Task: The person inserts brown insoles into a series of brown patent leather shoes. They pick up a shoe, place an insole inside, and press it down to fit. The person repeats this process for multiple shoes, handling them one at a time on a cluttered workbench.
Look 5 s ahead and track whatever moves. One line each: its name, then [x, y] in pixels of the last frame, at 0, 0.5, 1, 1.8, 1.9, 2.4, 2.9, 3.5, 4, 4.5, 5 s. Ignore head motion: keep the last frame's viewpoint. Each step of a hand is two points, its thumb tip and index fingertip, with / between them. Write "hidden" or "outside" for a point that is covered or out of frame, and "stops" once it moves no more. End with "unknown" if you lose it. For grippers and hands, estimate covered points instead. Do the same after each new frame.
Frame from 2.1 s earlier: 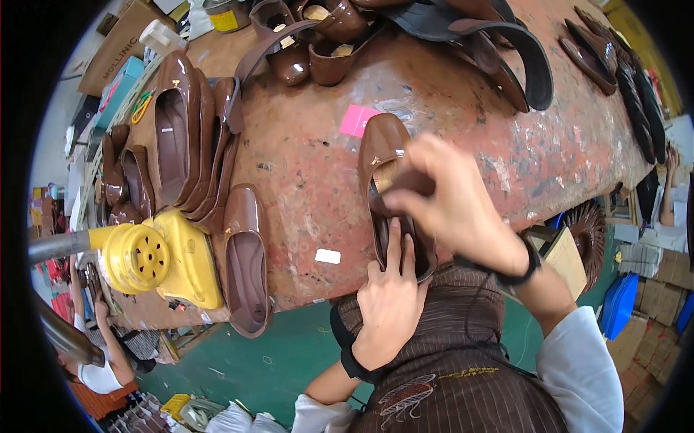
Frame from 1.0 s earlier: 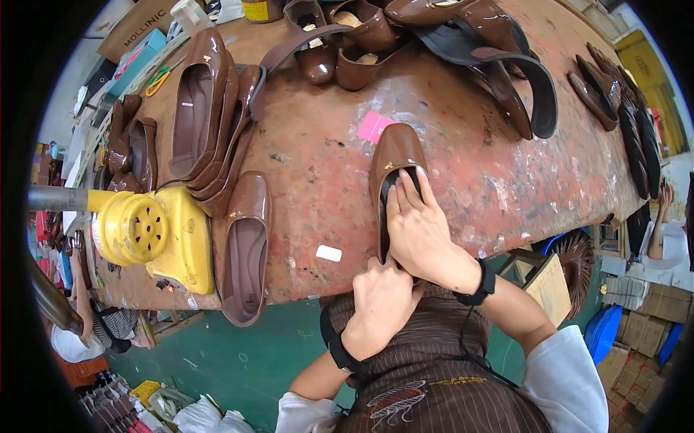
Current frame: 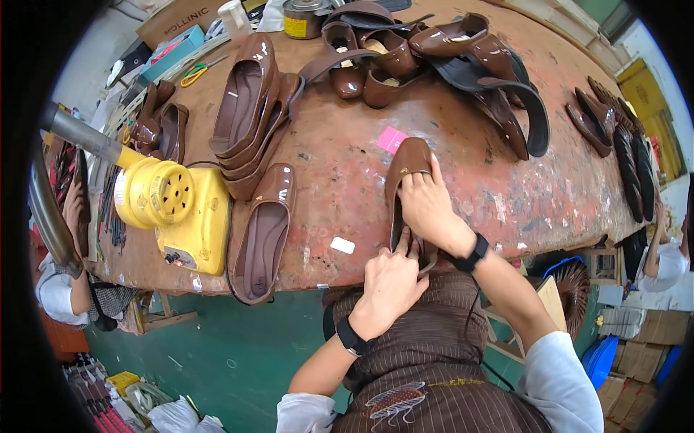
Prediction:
brown patent leather shoe: [408, 193] [410, 194] [405, 195] [258, 225] [272, 206] [260, 218] stops
brown insole: [399, 222] [401, 218] [404, 230] [259, 232] hidden hidden hidden [253, 237] stops
brown patent leather shoe: [448, 37] [448, 37] [448, 37] [448, 37] [448, 37] [448, 37] [454, 35] [429, 250] [363, 245] [359, 238] [348, 259]
brown insole with grey underside: [526, 97] [526, 97] [526, 97] [555, 141] [547, 172] [536, 234] [509, 247] [520, 230] [426, 221] [404, 229] [396, 191]
brown patent leather shoe: [493, 58] [493, 58] [493, 58] [493, 58] [493, 58] [503, 77] [514, 131] stops
left hand: [421, 274]/[412, 252] [420, 283]/[411, 256] [416, 284]/[417, 264] [284, 277]/[261, 258] [321, 209]/[307, 184] [483, 88]/[487, 75] [428, 59]/[443, 31] [426, 239]/[415, 219] [343, 282]/[330, 267] [367, 286]/[280, 241] [365, 285]/[276, 247]
right hand: [408, 198]/[410, 185] [410, 200]/[409, 177] [398, 205]/[395, 186] [543, 151]/[541, 131] [552, 175]/[545, 153] [538, 222]/[520, 208] [517, 224]/[504, 206] [544, 202]/[507, 198] [405, 262]/[396, 245] [357, 269]/[350, 257] [389, 232]/[380, 211]

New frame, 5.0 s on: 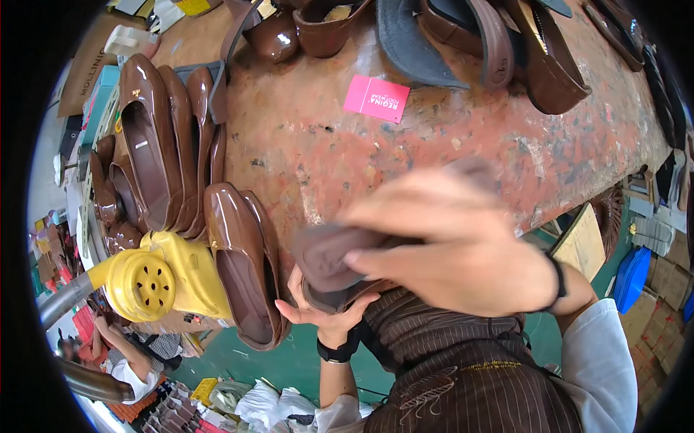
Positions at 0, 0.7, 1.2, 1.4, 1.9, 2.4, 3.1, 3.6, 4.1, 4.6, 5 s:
brown patent leather shoe: [352, 290] [376, 233] [378, 228] [375, 229] [375, 236] [424, 208] [420, 197] [417, 192] [419, 183] [429, 182] [437, 177]
brown insole with grey underside: [385, 233] [405, 239] [403, 237] [398, 239] [400, 237] [429, 205] [425, 192] [433, 233] [425, 216] [425, 206] [433, 200]
left hand: [384, 292]/[269, 301] [381, 284]/[263, 308] [382, 291]/[263, 299] [380, 305]/[276, 280] [332, 286]/[320, 270] [416, 259]/[382, 219] [396, 198]/[381, 224] [468, 279]/[379, 238] [458, 263]/[370, 235] [462, 264]/[381, 225] [467, 261]/[386, 219]
right hand: [391, 272]/[370, 256] [361, 297]/[342, 280] [363, 289]/[350, 270] [354, 295]/[331, 279] [381, 279]/[369, 258] [433, 220]/[496, 133] [423, 194]/[457, 178] [440, 213]/[444, 204] [427, 176]/[405, 156] [428, 191]/[431, 151] [432, 203]/[437, 154]

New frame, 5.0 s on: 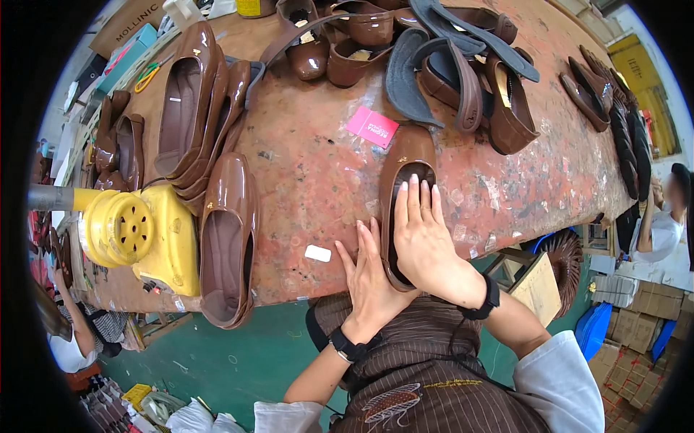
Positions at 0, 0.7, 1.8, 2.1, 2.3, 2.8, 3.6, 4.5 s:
brown patent leather shoe: [407, 197] [393, 207] [263, 219] [220, 224] stops
brown insole with grey underside: [401, 216] [391, 226] hidden hidden hidden [213, 246] stops
brown patent leather shoe: [363, 22] [363, 22] [363, 22] [363, 22] [360, 23] [386, 194] [348, 234] [344, 233]
brown insole with grey underside: [404, 80] [404, 80] [431, 187] [445, 188] [480, 164] [534, 169] [370, 238] [365, 241]
brown insole with grey underside: [282, 39] [282, 39] [267, 50] [293, 98] [309, 78] stops
left hand: [425, 278]/[360, 224] [404, 290]/[398, 277] [311, 28]/[319, 11] [293, 44]/[259, 17] [383, 54]/[357, 15] [335, 283]/[330, 276] [347, 300]/[248, 271] [327, 307]/[291, 252]
right hand: [400, 220]/[410, 177] [404, 194]/[407, 186] [453, 210]/[442, 181] [433, 213]/[438, 175] [479, 186]/[475, 137] [543, 184]/[530, 141] [332, 295]/[322, 282] [326, 302]/[297, 288]

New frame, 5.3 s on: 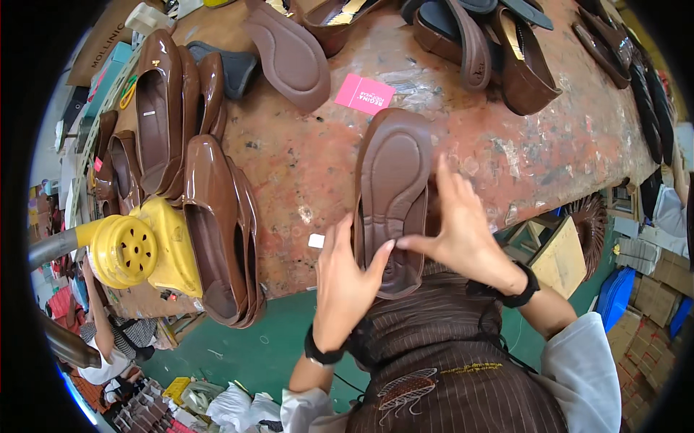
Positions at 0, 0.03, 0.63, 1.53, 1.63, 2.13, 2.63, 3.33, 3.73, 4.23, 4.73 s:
brown patent leather shoe: [390, 206] [391, 205] [388, 196] [393, 177] [395, 178] [392, 175] [393, 174] [389, 184] [340, 177] [196, 233] [205, 229]
brown insole with grey underside: [395, 204] [395, 203] [392, 195] [383, 203] [384, 203] [385, 208] [395, 217] [391, 206] [352, 219] [195, 255] [201, 249]
brown insole with grey underside: [290, 56] [290, 56] [290, 56] [290, 56] [290, 56] [290, 56] [290, 56] [290, 56] [290, 56] [277, 50] [292, 46]
left hand: [383, 248]/[350, 215] [383, 239]/[354, 206] [370, 200]/[348, 192] [424, 266]/[344, 235] [423, 264]/[347, 231] [423, 263]/[347, 223] [418, 260]/[348, 221] [410, 268]/[372, 255] [390, 281]/[371, 294] [262, 316]/[235, 330] [256, 308]/[229, 315]
right hand: [413, 227]/[447, 149] [406, 239]/[439, 157] [390, 159]/[425, 108] [399, 211]/[396, 161] [392, 198]/[392, 150] [386, 174]/[394, 140] [389, 163]/[395, 156] [416, 221]/[423, 201] [405, 249]/[411, 218] [281, 70]/[300, 35] [330, 50]/[318, 40]

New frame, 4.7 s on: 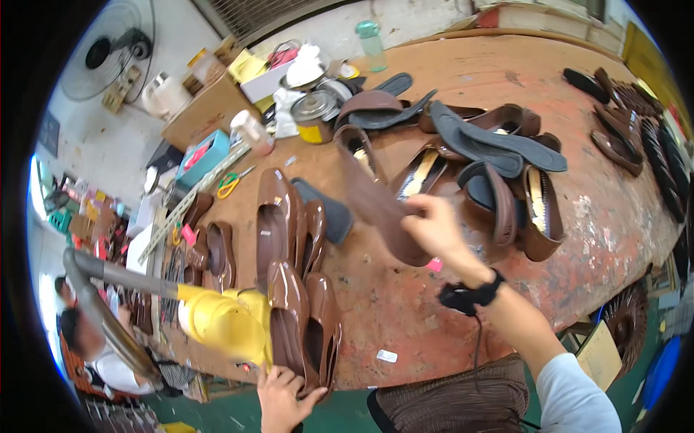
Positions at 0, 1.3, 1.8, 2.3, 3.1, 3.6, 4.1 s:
brown insole with grey underside: [382, 211] [529, 317] [497, 307] [425, 341] [422, 342] [420, 345] [420, 349]
brown patent leather shoe: [421, 173] [422, 180] [407, 350] [400, 338] [400, 333] stops
left hand: [322, 391]/[298, 391] [418, 209]/[403, 201] [374, 386]/[368, 368] [403, 386]/[320, 372] [401, 386]/[317, 375] [397, 380]/[320, 376] [396, 384]/[315, 376]
right hand: [408, 221]/[400, 208] [523, 348]/[530, 292] [508, 331]/[501, 266] [401, 376]/[387, 362] [390, 380]/[378, 365] [391, 383]/[385, 373] [388, 378]/[382, 369]

